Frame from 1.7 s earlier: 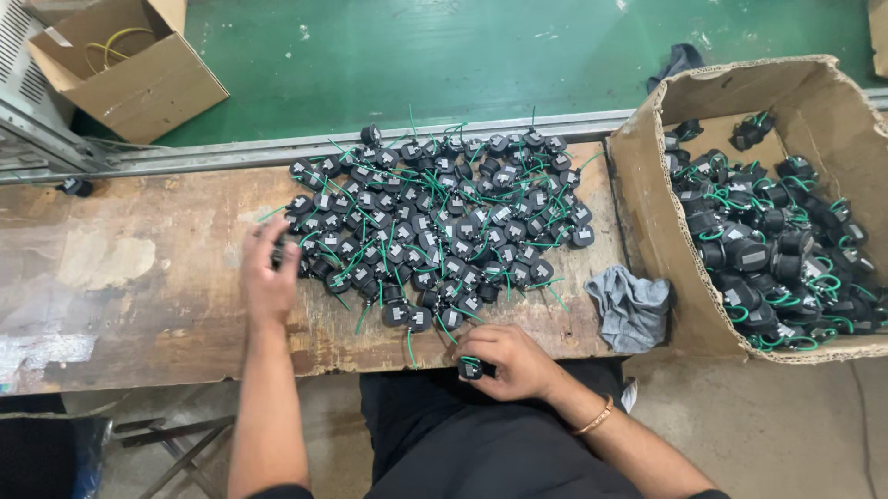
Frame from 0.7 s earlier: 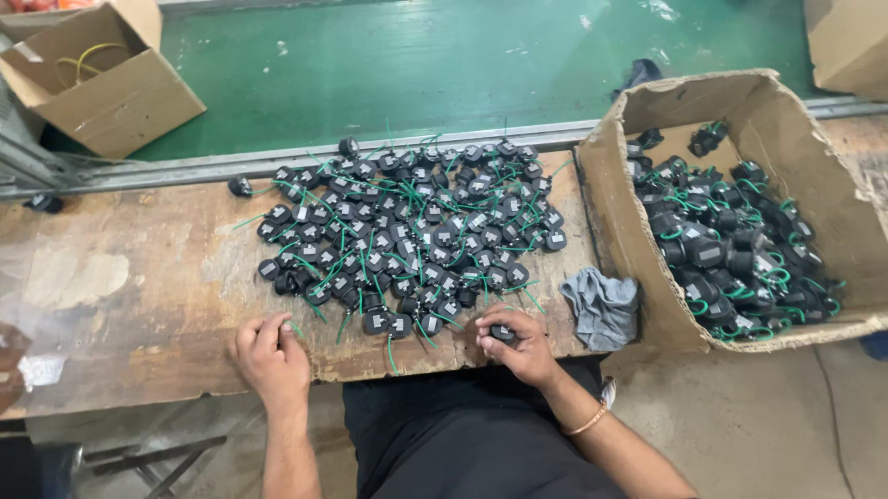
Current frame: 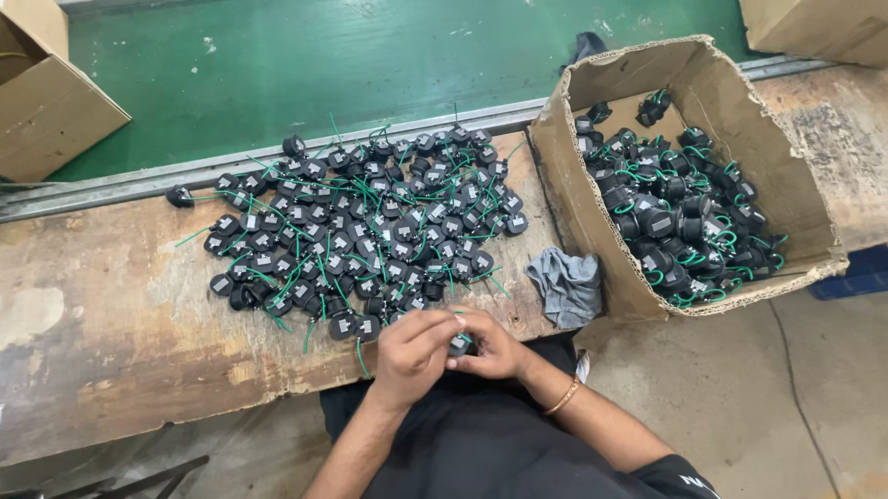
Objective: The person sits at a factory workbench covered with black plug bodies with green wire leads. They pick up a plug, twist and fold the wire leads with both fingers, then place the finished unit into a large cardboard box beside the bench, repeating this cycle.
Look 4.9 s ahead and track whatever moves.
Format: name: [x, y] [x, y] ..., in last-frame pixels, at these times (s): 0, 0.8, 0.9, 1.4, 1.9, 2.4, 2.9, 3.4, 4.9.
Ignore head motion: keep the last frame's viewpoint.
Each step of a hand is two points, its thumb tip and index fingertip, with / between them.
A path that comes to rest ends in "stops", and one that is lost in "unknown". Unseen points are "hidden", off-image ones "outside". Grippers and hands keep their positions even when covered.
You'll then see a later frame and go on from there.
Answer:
black plug with green wire: [459, 342] [461, 346] [453, 362] [632, 334] hidden hidden hidden hidden hidden
left hand: [447, 331]/[458, 320] [455, 357]/[441, 349] [456, 352]/[434, 348] [311, 338]/[306, 341] [288, 353]/[291, 339] [291, 352]/[295, 336] [302, 337]/[298, 328] [444, 347]/[444, 330] [353, 364]/[368, 347]
right hand: [449, 362]/[449, 317] [451, 366]/[444, 332] [446, 372]/[438, 347] [584, 339]/[613, 309] [666, 249]/[693, 233] [649, 167]/[646, 149] [649, 148]/[649, 143] [491, 335]/[484, 343] [499, 339]/[502, 332]

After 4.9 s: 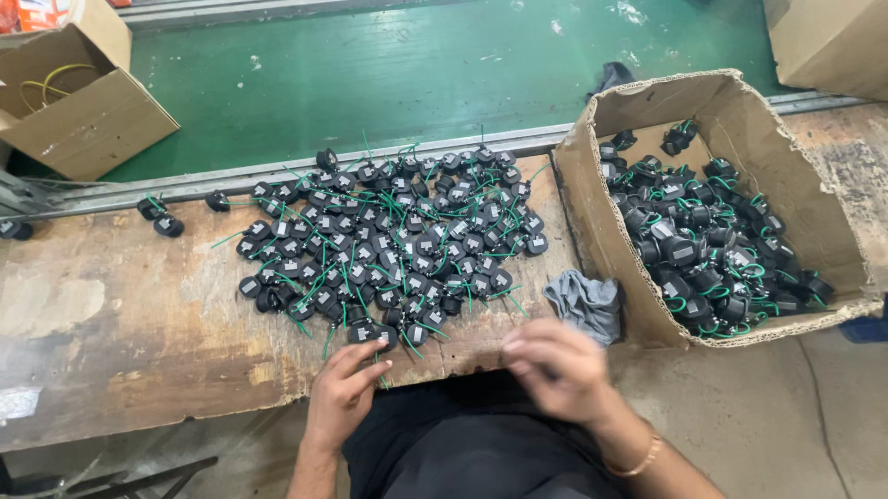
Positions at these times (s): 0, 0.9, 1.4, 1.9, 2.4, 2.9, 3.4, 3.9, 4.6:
black plug with green wire: [384, 338] [464, 351] [464, 367] [466, 354] hidden hidden hidden hidden hidden
black plug with green wire: [415, 334] [415, 334] [415, 334] [414, 335] [455, 363] [459, 368] [463, 358] [467, 351] hidden
black plug with green wire: [361, 331] [361, 331] [361, 331] [361, 331] [361, 331] [361, 331] [362, 328] [363, 325] [465, 367]
left hand: [367, 376]/[384, 360] [449, 355]/[454, 343] [437, 362]/[427, 354] [400, 356]/[413, 339] [431, 348]/[430, 344] [454, 372]/[441, 365] [394, 343]/[375, 320] [366, 342]/[355, 329] [453, 364]/[460, 353]
right hand: [515, 360]/[518, 353] [444, 365]/[440, 331] [445, 373]/[448, 353] [454, 359]/[444, 342] [450, 380]/[443, 337] [446, 386]/[442, 364] [451, 369]/[439, 343] [448, 360]/[442, 349] [448, 386]/[445, 348]

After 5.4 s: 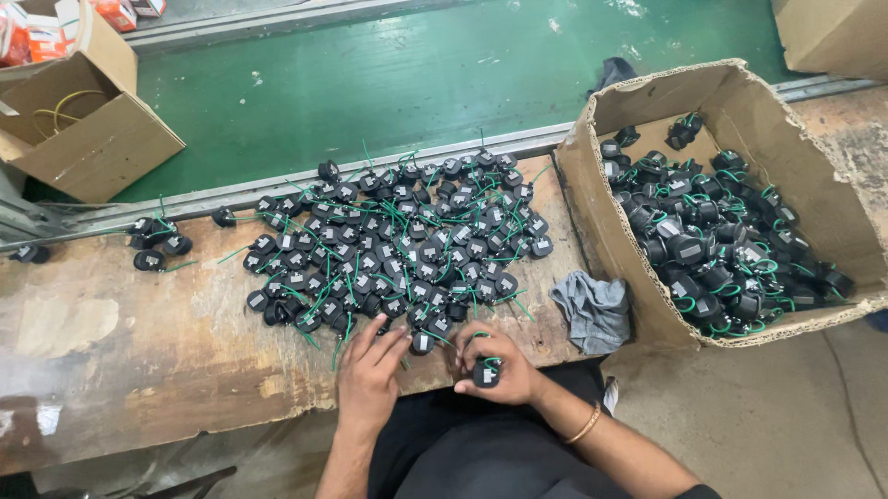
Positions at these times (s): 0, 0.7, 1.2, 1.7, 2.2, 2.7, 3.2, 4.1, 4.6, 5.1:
black plug with green wire: [487, 371] [486, 371] [479, 376] [516, 338] [520, 332] [518, 327] [509, 338] [553, 363] hidden hidden
black plug with green wire: [420, 342] [462, 367] [456, 373] [498, 333] [500, 326] [500, 317] [488, 327] [530, 349] hidden hidden
black plug with green wire: hidden hidden hidden [430, 344] [379, 348] [364, 353] [475, 355] [508, 364] hidden hidden
left hand: [388, 362]/[405, 336] [450, 357]/[452, 348] [459, 365]/[443, 363] [437, 347]/[426, 328] [386, 357]/[374, 334] [363, 349]/[365, 335] [469, 339]/[464, 327] [340, 360]/[327, 352] [348, 340]/[337, 324] [346, 341]/[332, 337]
right hand: [456, 388]/[474, 368] [456, 389]/[455, 352] [451, 386]/[450, 357] [496, 354]/[481, 331] [504, 342]/[490, 321] [506, 335]/[487, 306] [484, 352]/[467, 315] [514, 379]/[509, 344] [747, 259]/[814, 226] [598, 332]/[605, 325]

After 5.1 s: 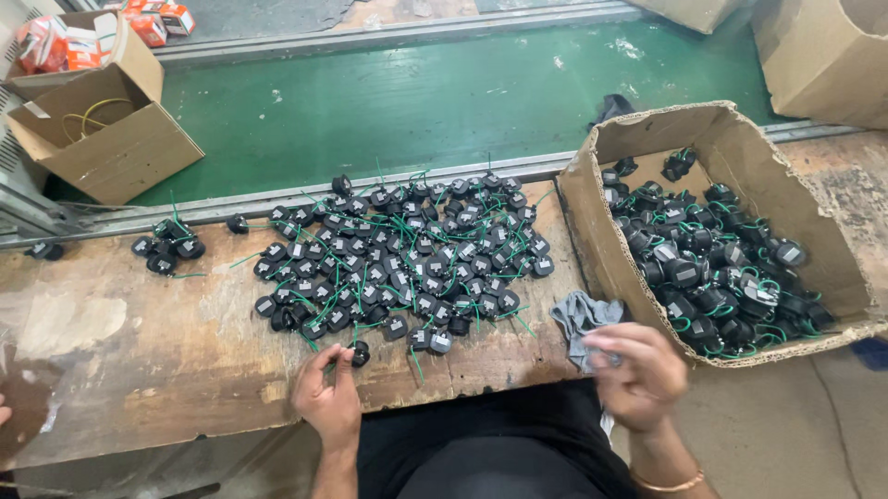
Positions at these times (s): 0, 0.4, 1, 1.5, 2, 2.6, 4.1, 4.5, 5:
black plug with green wire: [358, 353] [471, 372] [471, 378] [480, 375] [481, 376] hidden hidden hidden hidden
black plug with green wire: [419, 338] [419, 338] [419, 338] [419, 338] [401, 355] [471, 379] [481, 370] hidden hidden
black plug with green wire: [394, 327] [394, 327] [394, 327] [394, 327] [394, 327] [394, 327] [395, 365] [469, 379] [463, 393]
left hand: [350, 350]/[337, 346] [467, 357]/[450, 342] [472, 366]/[454, 371] [391, 367]/[407, 339] [387, 354]/[388, 337] [461, 369]/[462, 360] [378, 355]/[365, 330] [459, 365]/[459, 357] [463, 387]/[449, 379]
right hand: [598, 350]/[604, 343] [465, 389]/[449, 347] [470, 394]/[459, 367] [472, 387]/[460, 365] [467, 384]/[461, 374] [467, 397]/[456, 363] [468, 377]/[458, 367] [463, 406]/[458, 367] [460, 414]/[456, 379]

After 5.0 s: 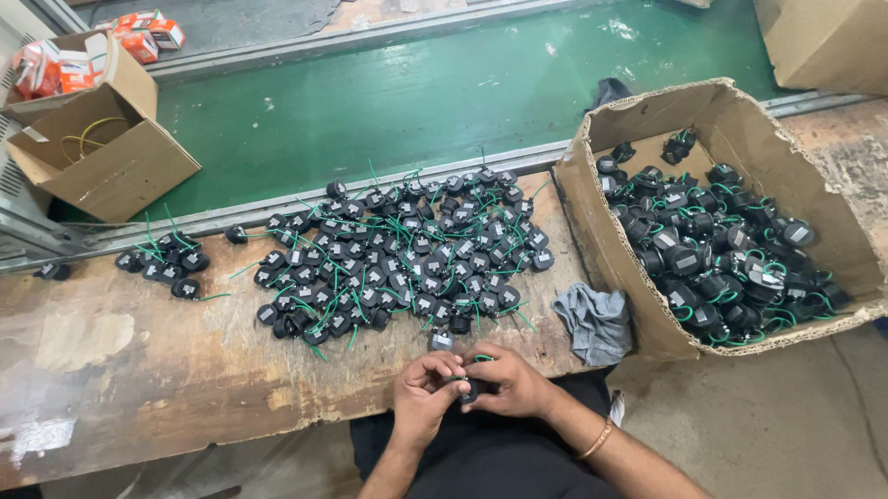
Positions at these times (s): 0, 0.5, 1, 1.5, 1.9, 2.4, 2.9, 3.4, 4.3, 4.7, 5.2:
black plug with green wire: [468, 391] [506, 366] [500, 371] [503, 371] [493, 386] [500, 377] [493, 388] [527, 334] [511, 353] [518, 351] [513, 361]
black plug with green wire: hidden hidden hidden [351, 347] [468, 382] [468, 377] [460, 389] [507, 331] [486, 346] [496, 343] [491, 358]
black plug with green wire: hidden hidden hidden [339, 333] [339, 333] [339, 333] [339, 333] [333, 334] [475, 375] [480, 372] [476, 385]
left hand: [468, 385]/[453, 377] [345, 351]/[311, 331] [362, 343]/[354, 335] [340, 359]/[337, 351] [460, 363]/[463, 355] [446, 377]/[446, 367] [439, 377]/[424, 374] [377, 341]/[362, 325] [464, 374]/[461, 367] [455, 374]/[463, 366] [480, 375]/[460, 374]
right hand: [466, 412]/[460, 377] [476, 385]/[486, 367] [468, 392]/[475, 373] [473, 389]/[466, 365] [467, 407]/[457, 367] [469, 401]/[463, 365] [466, 410]/[457, 376] [515, 344]/[495, 315] [496, 370]/[472, 337] [489, 366]/[478, 339] [482, 382]/[473, 358]

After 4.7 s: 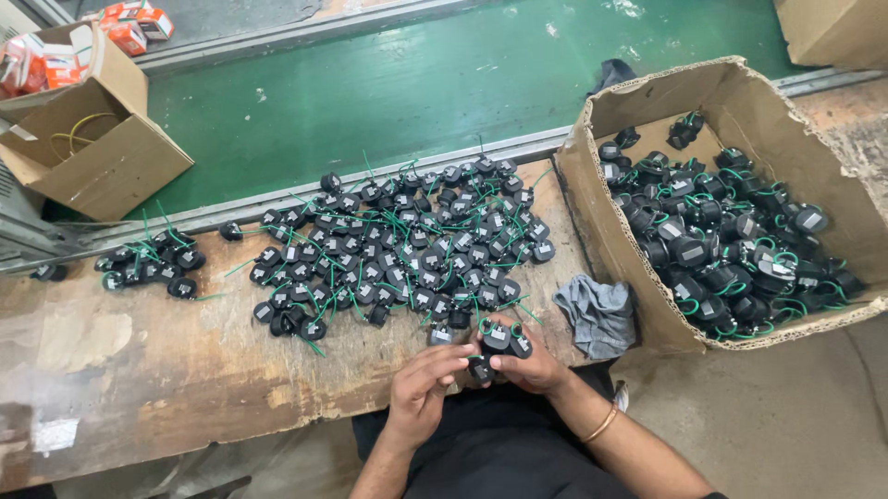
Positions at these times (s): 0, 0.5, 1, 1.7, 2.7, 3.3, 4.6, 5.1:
black plug with green wire: [519, 345] [514, 356] [526, 318] [525, 326] [520, 341] [519, 347] [523, 345] [527, 339]
black plug with green wire: [497, 337] [492, 352] [498, 323] [494, 330] [502, 328] [499, 335] [503, 330] [510, 323]
black plug with green wire: [480, 367] [477, 380] [501, 342] [497, 347] [477, 335] [473, 342] [476, 339] [484, 330]
black plug with green wire: [377, 315] [377, 315] [377, 315] [380, 322] [479, 366] [476, 376] [489, 369] [490, 358]
left hand: [455, 370]/[463, 361] [481, 369]/[461, 369] [350, 342]/[344, 336] [384, 336]/[375, 320] [466, 357]/[476, 353] [468, 365]/[464, 369] [466, 363]/[463, 363] [459, 364]/[467, 349]
right hand: [490, 361]/[479, 333] [483, 377]/[474, 352] [515, 320]/[495, 299] [509, 333]/[493, 307] [498, 363]/[481, 318] [499, 368]/[482, 323] [508, 367]/[489, 323] [508, 359]/[497, 316]

